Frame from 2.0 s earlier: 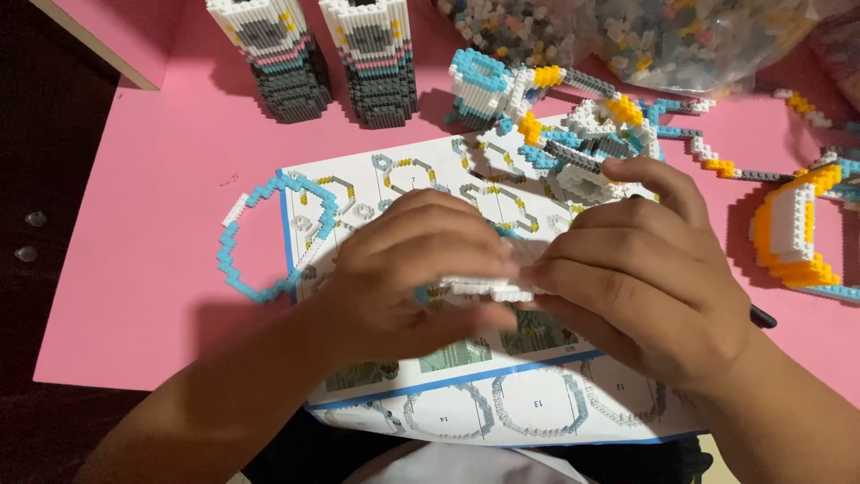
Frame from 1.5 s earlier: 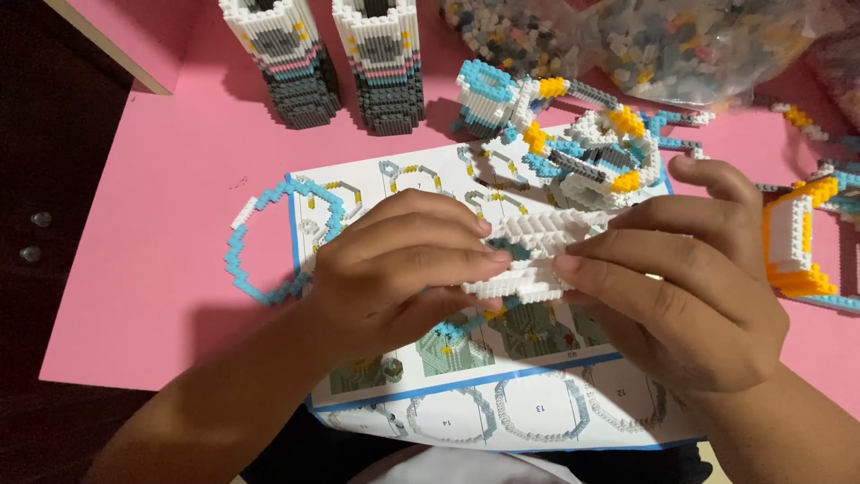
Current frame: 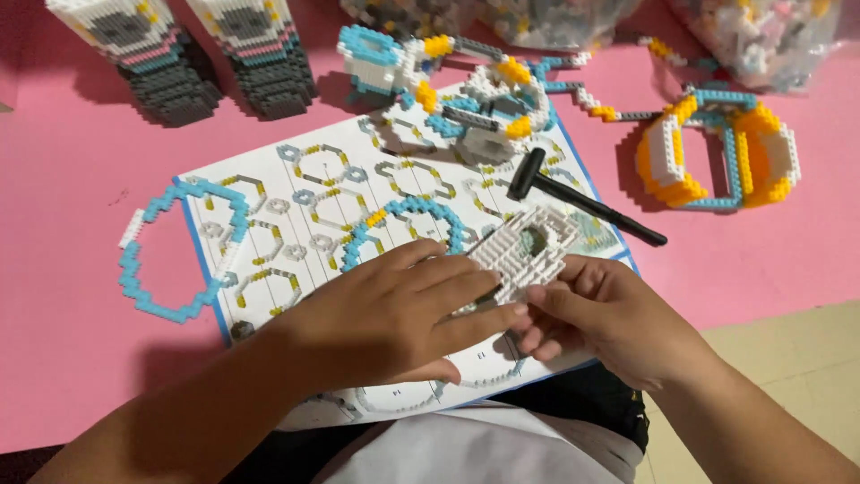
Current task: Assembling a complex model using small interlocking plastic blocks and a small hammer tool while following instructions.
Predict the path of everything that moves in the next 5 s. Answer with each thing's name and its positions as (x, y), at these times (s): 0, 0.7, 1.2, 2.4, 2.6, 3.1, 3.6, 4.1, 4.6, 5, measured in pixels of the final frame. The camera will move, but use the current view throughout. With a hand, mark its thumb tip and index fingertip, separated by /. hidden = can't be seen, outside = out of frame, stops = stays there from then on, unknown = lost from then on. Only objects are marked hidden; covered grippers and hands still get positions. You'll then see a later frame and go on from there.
white interlocking block plate: (512, 258) (510, 249) (507, 241) (503, 243) (501, 243) (502, 241) (500, 242) (530, 256) (543, 264) (505, 253)
small black hammer: (575, 199) (622, 203) (582, 309) (572, 307) (567, 320) (612, 316) (664, 314) (824, 347) (749, 293) (664, 317)
left hand: (456, 372)/(513, 313) (464, 362)/(493, 289) (429, 298)/(497, 274) (452, 305)/(451, 296) (451, 308)/(457, 292) (455, 305)/(455, 291) (454, 309)/(455, 294) (434, 266)/(460, 250) (454, 307)/(468, 282) (459, 314)/(474, 272)
right hand: (529, 289)/(523, 309) (687, 258)/(675, 250) (641, 385)/(631, 356) (618, 384)/(619, 359) (619, 388)/(616, 362) (664, 382)/(649, 368) (657, 392)/(652, 375) (800, 372)/(765, 384) (729, 376)/(683, 388) (678, 394)/(648, 392)

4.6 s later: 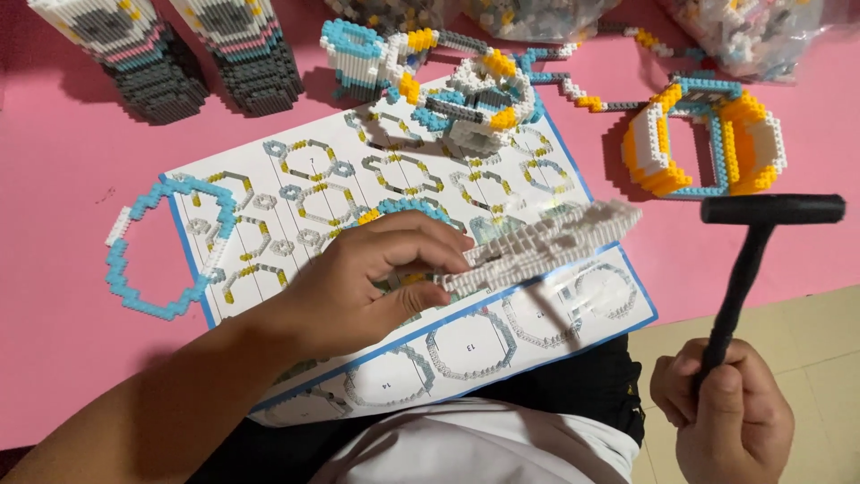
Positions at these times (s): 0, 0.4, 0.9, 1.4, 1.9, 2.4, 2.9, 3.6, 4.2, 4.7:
white interlocking block plate: (537, 250) (501, 242) (509, 246) (510, 245) (515, 249) stops
small black hammer: (743, 276) (662, 302) (680, 379) (691, 374) (576, 257) (699, 243) (622, 236) (671, 260) (657, 283) (716, 330)
left hand: (450, 295)/(464, 270) (455, 304)/(470, 261) (453, 278)/(465, 279) (450, 280)/(470, 277) (452, 278)/(463, 280) (455, 277)/(464, 280) (462, 284)/(459, 277) stops
right hand: (725, 360)/(680, 374) (675, 379)/(645, 379) (674, 419)/(670, 468) (680, 422)/(657, 415) (623, 332)/(623, 322) (717, 350)/(679, 337) (657, 317)/(653, 310) (715, 345)/(693, 336) (700, 358)/(683, 350) (713, 383)/(697, 385)

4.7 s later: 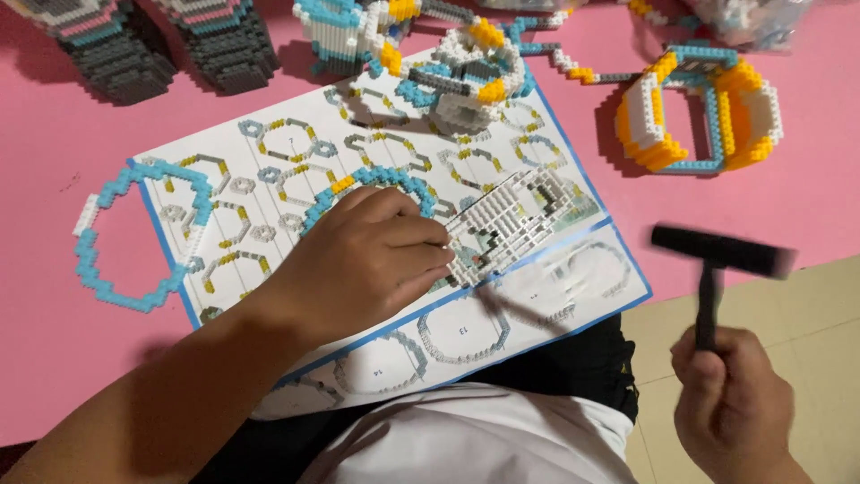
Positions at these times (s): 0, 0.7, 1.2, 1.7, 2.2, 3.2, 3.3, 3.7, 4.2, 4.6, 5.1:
white interlocking block plate: (507, 225) (493, 244) (487, 237) (454, 200) stops
small black hammer: (709, 296) (652, 273) (655, 271) (595, 250) (655, 262) (631, 202) (632, 200) (555, 209) (512, 193) (511, 203) (519, 195)
left hand: (449, 264)/(451, 251) (445, 303)/(473, 273) (448, 308)/(477, 251) (456, 312)/(469, 212) (459, 318)/(472, 211) (451, 264)/(451, 155) (411, 226)/(406, 139) (402, 215)/(402, 162) (406, 218)/(404, 165) stops
right hand: (706, 348)/(690, 352) (682, 348)/(660, 346) (685, 347)/(660, 341) (660, 321)/(637, 315) (687, 328)/(662, 327) (672, 292)/(647, 287) (663, 288)/(641, 286) (591, 284)/(589, 275) (572, 266)/(565, 263) stops

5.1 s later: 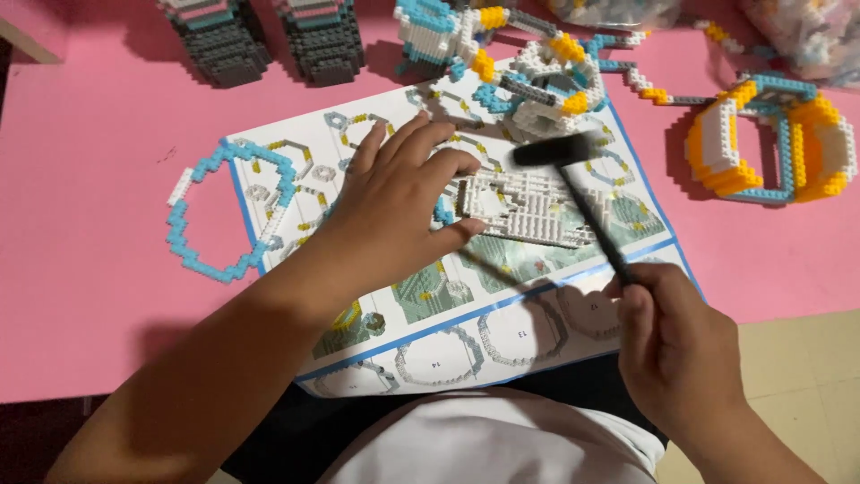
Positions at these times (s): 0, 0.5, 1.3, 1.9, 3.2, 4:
white interlocking block plate: (531, 208) (529, 210) (565, 189) (486, 138) (480, 156) (470, 169)
small black hammer: (587, 212) (612, 224) (665, 223) (586, 194) stops
left hand: (479, 227)/(472, 174) (477, 240)/(478, 152) (455, 190)/(465, 157) (383, 115)/(418, 116) (454, 186)/(428, 101) (416, 174)/(431, 151)
right hand: (637, 291)/(622, 288) (663, 303)/(636, 304) (691, 242)/(701, 226) (537, 86)/(527, 108) (540, 140)/(538, 100) (529, 160)/(512, 130)

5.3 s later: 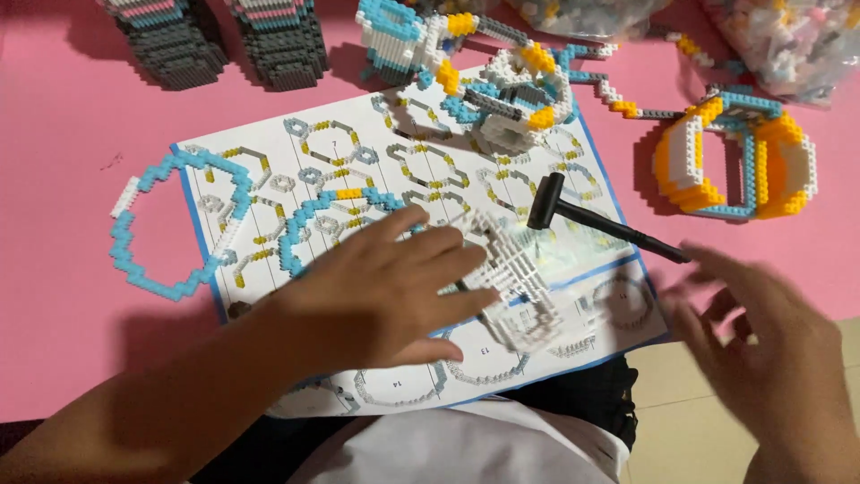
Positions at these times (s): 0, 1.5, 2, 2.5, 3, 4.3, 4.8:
white interlocking block plate: (508, 280) (477, 264) (472, 263) (469, 263) (462, 267) (501, 257) (511, 261)
small black hammer: (602, 226) (613, 244) (612, 272) (616, 279) (532, 247) (651, 193) (784, 253)
left hand: (458, 352)/(488, 296) (469, 329)/(488, 189) (469, 350)/(488, 188) (463, 348)/(488, 184) (468, 364)/(466, 157) (427, 291)/(421, 229) (487, 307)/(472, 281)
right hand: (672, 306)/(683, 249) (658, 266)/(643, 264) (666, 276)/(653, 279) (672, 278)/(661, 283) (603, 250)/(591, 248) (675, 221)/(661, 224) (743, 269)/(741, 259)

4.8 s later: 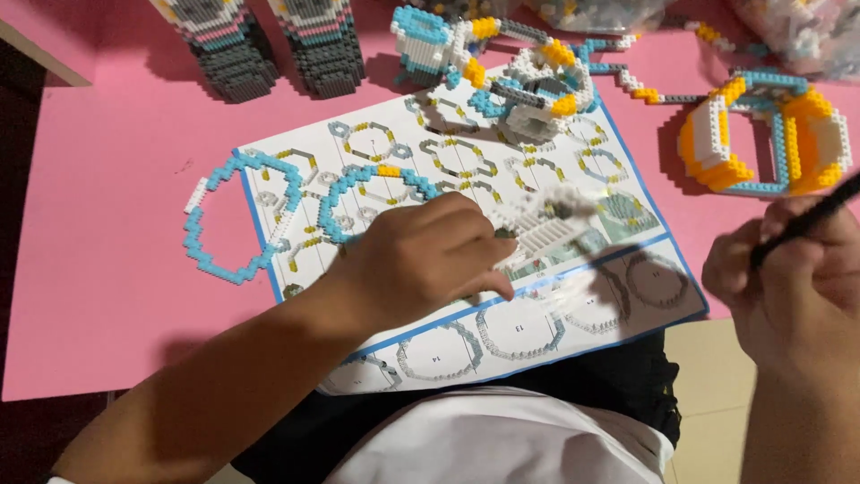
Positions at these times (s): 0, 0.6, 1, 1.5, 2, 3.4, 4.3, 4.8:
white interlocking block plate: (540, 231) (516, 221) (513, 221) (519, 223) (516, 219) (498, 211) (490, 120) (487, 119)
small black hammer: (813, 215) (675, 275) (599, 281) (617, 292) (667, 239) (626, 210) (570, 168) (570, 168)
left hand: (519, 277)/(504, 250) (468, 265)/(498, 198) (477, 263)/(497, 198) (468, 264)/(497, 196) (481, 270)/(505, 186) (471, 254)/(494, 178) (399, 124)/(402, 121) (396, 123)/(399, 76)
right hand: (774, 238)/(771, 227) (719, 327)/(715, 312) (658, 344)/(649, 310) (671, 362)/(648, 338) (700, 324)/(687, 282) (696, 247)/(674, 242) (572, 102)/(571, 84) (587, 83)/(573, 39)

